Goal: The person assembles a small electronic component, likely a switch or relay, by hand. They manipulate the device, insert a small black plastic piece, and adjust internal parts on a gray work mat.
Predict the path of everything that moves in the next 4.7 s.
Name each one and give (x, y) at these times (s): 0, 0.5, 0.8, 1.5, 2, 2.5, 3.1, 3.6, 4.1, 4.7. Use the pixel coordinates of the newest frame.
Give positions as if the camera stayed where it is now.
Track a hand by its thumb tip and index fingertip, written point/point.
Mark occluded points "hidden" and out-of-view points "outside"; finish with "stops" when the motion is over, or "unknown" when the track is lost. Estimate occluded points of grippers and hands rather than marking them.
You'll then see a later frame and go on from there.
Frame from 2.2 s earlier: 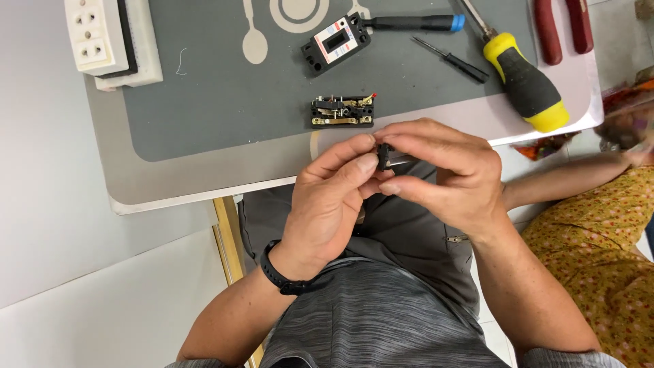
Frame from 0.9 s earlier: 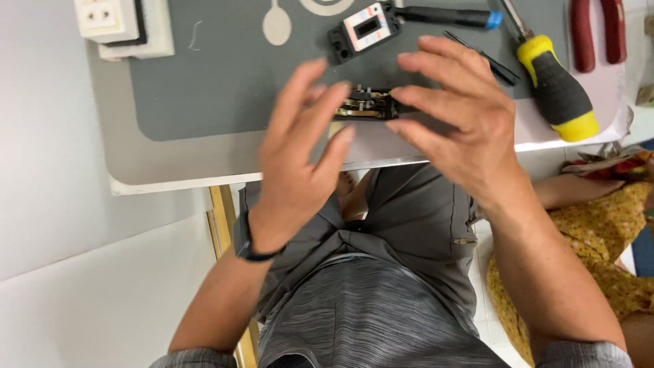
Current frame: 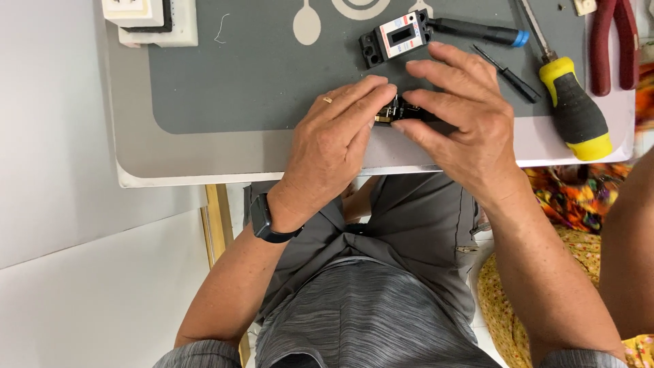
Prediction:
left hand: (369, 109)/(391, 88) (368, 109)/(390, 87) (383, 119)/(395, 91) (383, 104)/(371, 113) (393, 101)/(398, 104) (398, 109)/(389, 103) (388, 116)/(406, 99) (396, 113)/(404, 109) (393, 104)/(402, 112) (406, 109)/(409, 112)
right hand: (391, 122)/(405, 97) (390, 121)/(405, 101) (392, 130)/(404, 100) (406, 117)/(400, 102) (439, 113)/(446, 92) (408, 118)/(404, 99) (406, 122)/(405, 104) (406, 121)/(407, 105) (413, 122)/(409, 117) (444, 112)/(431, 92)

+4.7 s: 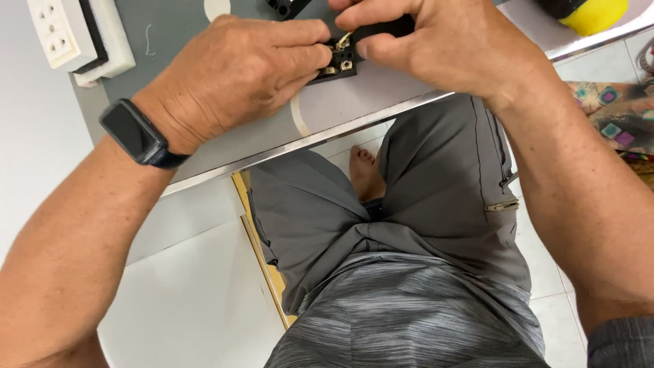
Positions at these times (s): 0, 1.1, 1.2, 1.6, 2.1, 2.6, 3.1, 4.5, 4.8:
small black plastic piece: hidden hidden hidden (316, 60) (316, 60) (314, 61) (314, 62) (300, 48) (243, 1)
left hand: (318, 55)/(322, 57) (323, 64)/(338, 40) (322, 71)/(338, 32) (316, 72)/(326, 11) (323, 78)/(328, 3) (323, 75)/(322, 10) (325, 80)/outside (309, 63)/outside (224, 16)/outside
right hand: (363, 42)/(340, 24) (372, 23)/outside (372, 26)/outside (371, 29)/outside (373, 23)/outside (371, 20)/outside (368, 28)/outside (342, 75)/outside (356, 14)/outside

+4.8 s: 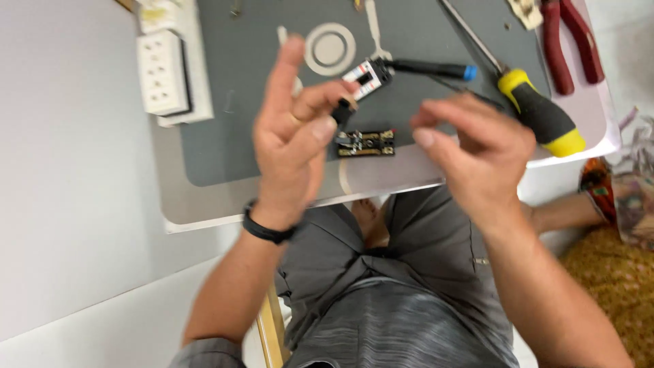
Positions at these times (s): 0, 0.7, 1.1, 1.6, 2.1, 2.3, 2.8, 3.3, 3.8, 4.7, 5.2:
small black plastic piece: (343, 110) (388, 185) (408, 194) (412, 183) (411, 179) (409, 178) (400, 168) (378, 163) (389, 182) (392, 192) (373, 201)
left hand: (335, 122)/(294, 45) (373, 195)/(325, 88) (396, 210)/(360, 127) (400, 199)/(372, 121) (400, 197)/(376, 123) (400, 195)/(383, 126) (386, 182)/(360, 109) (369, 172)/(342, 109) (373, 190)/(353, 113) (385, 203)/(396, 186) (369, 211)/(372, 184)
right hand: (415, 129)/(423, 106) (415, 192)/(407, 183) (421, 186)/(407, 187) (434, 180)/(414, 182) (424, 174)/(409, 174) (422, 172)/(407, 177) (444, 166)/(416, 164) (455, 156)/(436, 158) (404, 180)/(392, 199) (400, 192)/(401, 214) (380, 208)/(371, 224)

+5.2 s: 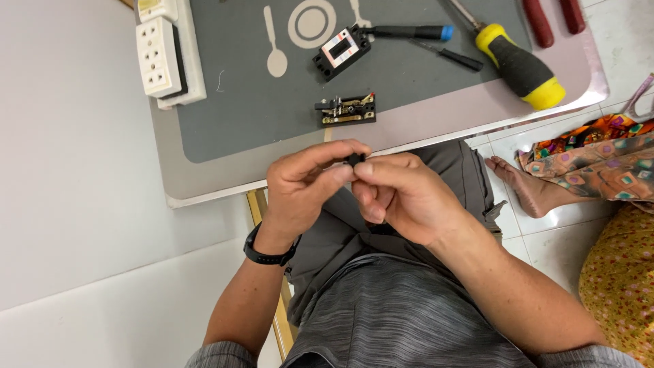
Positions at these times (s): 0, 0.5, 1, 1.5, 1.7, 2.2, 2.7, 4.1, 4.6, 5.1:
small black plastic piece: (355, 160) (355, 160) (350, 170) (353, 172) (355, 168) (351, 160) (356, 158) (356, 168) (357, 137) (357, 106)
left hand: (349, 169)/(352, 142) (363, 176)/(357, 135) (349, 175)/(351, 154) (358, 183)/(360, 152) (357, 180)/(364, 147) (352, 171)/(354, 142) (358, 169)/(348, 143) (352, 175)/(354, 163) (348, 157)/(349, 166) (305, 108)/(308, 91)
right hand: (364, 169)/(355, 184) (368, 162)/(356, 183) (362, 172)/(348, 187) (363, 176)/(351, 185) (362, 172)/(350, 178) (369, 169)/(353, 171) (369, 166)/(360, 154) (359, 171)/(356, 160) (356, 163)/(350, 152) (351, 116)/(353, 90)

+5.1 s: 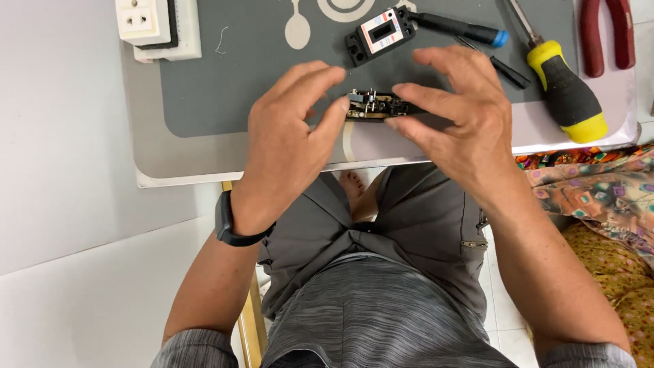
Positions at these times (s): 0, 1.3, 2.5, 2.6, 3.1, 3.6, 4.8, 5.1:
small black plastic piece: (396, 106) (383, 104) stops
left hand: (338, 99)/(345, 79) (348, 104)/(359, 88) (364, 99)/(369, 95) (365, 96)/(368, 94) (364, 97)/(370, 90) (367, 98)/(373, 96) (365, 101)/(349, 106) (366, 101)/(347, 108)
right hand: (386, 116)/(397, 87) (373, 116)/(384, 88) (374, 118)/(386, 91) (374, 117)/(389, 91) (375, 118)/(384, 88) (375, 120)/(380, 91) (376, 120)/(388, 92) (379, 117)/(387, 98)

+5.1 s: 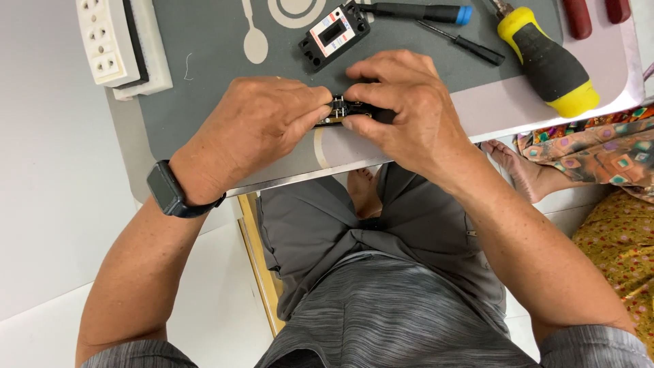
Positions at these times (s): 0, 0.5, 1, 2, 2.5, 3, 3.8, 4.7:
left hand: (326, 106)/(305, 117) (326, 105)/(303, 117) (326, 99)/(304, 115) (327, 102)/(308, 117) (318, 101)/(292, 122) (316, 101)/(294, 124) (319, 104)/(299, 122) (315, 97)/(293, 122)
right hand: (343, 121)/(347, 100) (345, 125)/(352, 84) (385, 120)/(397, 89) (356, 120)/(361, 83) (341, 120)/(341, 91) (337, 118)/(338, 93) (344, 116)/(342, 96) (345, 116)/(346, 91)

